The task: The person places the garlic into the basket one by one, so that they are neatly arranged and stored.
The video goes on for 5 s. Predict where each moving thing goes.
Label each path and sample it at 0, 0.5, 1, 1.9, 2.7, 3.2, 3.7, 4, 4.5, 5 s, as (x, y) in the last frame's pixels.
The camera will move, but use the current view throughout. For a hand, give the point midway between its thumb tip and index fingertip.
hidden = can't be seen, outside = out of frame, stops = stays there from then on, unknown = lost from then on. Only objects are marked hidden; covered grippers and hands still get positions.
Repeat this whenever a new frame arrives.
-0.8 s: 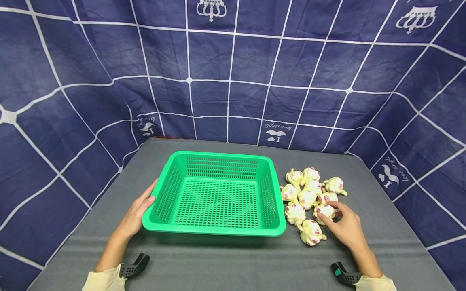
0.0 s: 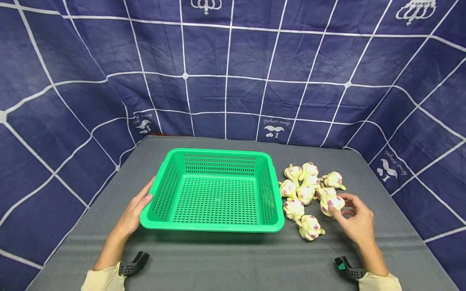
white garlic bulb with purple streaks: (331, 204) (330, 198) (329, 190) (299, 172) (284, 161) (273, 160) (261, 159) (252, 157) (237, 150) (221, 153)
right hand: (336, 204) (339, 203) (337, 194) (303, 176) (284, 162) (270, 162) (259, 161) (251, 159) (234, 153) (218, 155)

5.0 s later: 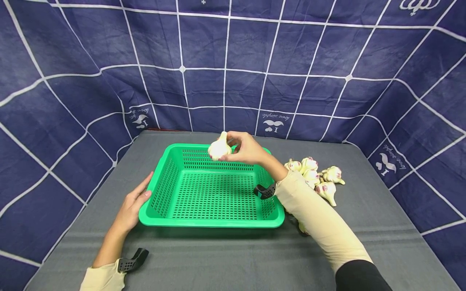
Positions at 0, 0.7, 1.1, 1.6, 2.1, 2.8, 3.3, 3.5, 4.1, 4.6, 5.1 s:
white garlic bulb with purple streaks: (220, 149) (197, 152) (186, 164) (181, 172) (183, 173) (184, 169) stops
right hand: (217, 151) (194, 152) (184, 167) (180, 174) (181, 176) (181, 168) (182, 171) (183, 172) (182, 166) (183, 167) (191, 165)

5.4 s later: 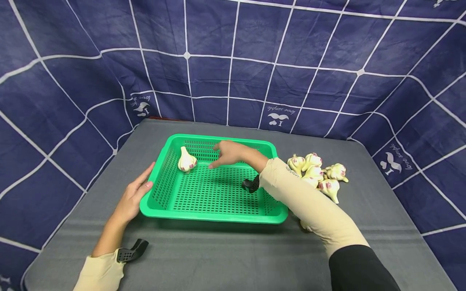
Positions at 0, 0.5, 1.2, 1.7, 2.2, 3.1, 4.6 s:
white garlic bulb with purple streaks: (306, 226) (306, 226) (306, 226) (306, 226) (306, 226) (306, 226) (315, 221)
right hand: (207, 158) (226, 159) (256, 148) (278, 149) (290, 154) (302, 173) (316, 220)

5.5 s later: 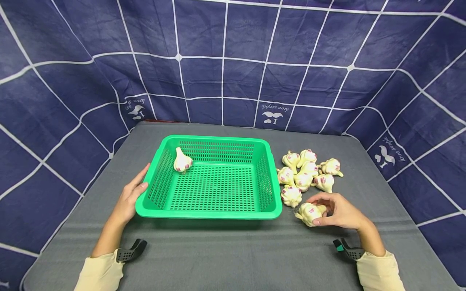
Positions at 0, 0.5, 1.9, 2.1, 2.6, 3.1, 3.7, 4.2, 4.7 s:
white garlic bulb with purple streaks: (310, 213) (313, 208) (303, 186) (299, 183) (291, 175) (281, 168) (261, 161) (258, 157) (247, 149)
right hand: (311, 215) (313, 212) (306, 186) (303, 183) (295, 171) (284, 166) (263, 158) (258, 153) (247, 145)

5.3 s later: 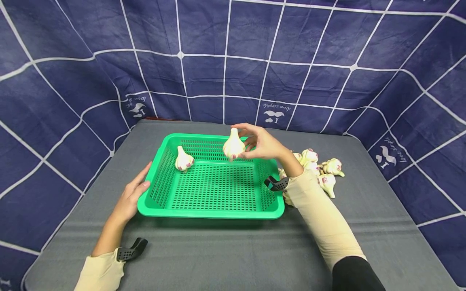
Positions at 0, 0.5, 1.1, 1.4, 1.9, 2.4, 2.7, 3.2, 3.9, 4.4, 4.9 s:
white garlic bulb with purple streaks: (234, 146) (219, 144) (210, 144) (206, 141) (202, 154) (201, 164) (203, 162) stops
right hand: (233, 142) (220, 145) (209, 145) (205, 141) (201, 153) (199, 164) (201, 162) (205, 163) (206, 165) (216, 166) (221, 162)

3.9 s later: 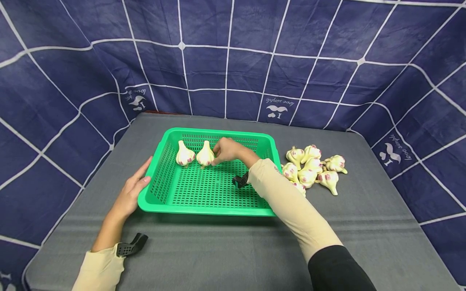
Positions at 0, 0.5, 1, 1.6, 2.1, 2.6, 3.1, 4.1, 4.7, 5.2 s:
white garlic bulb with purple streaks: (301, 189) (301, 189) (301, 189) (301, 189) (301, 189) (301, 189) (301, 189) (301, 198) stops
right hand: (208, 161) (218, 162) (222, 158) (239, 153) (251, 153) (267, 157) (282, 163) (289, 182) (292, 190) (293, 195)

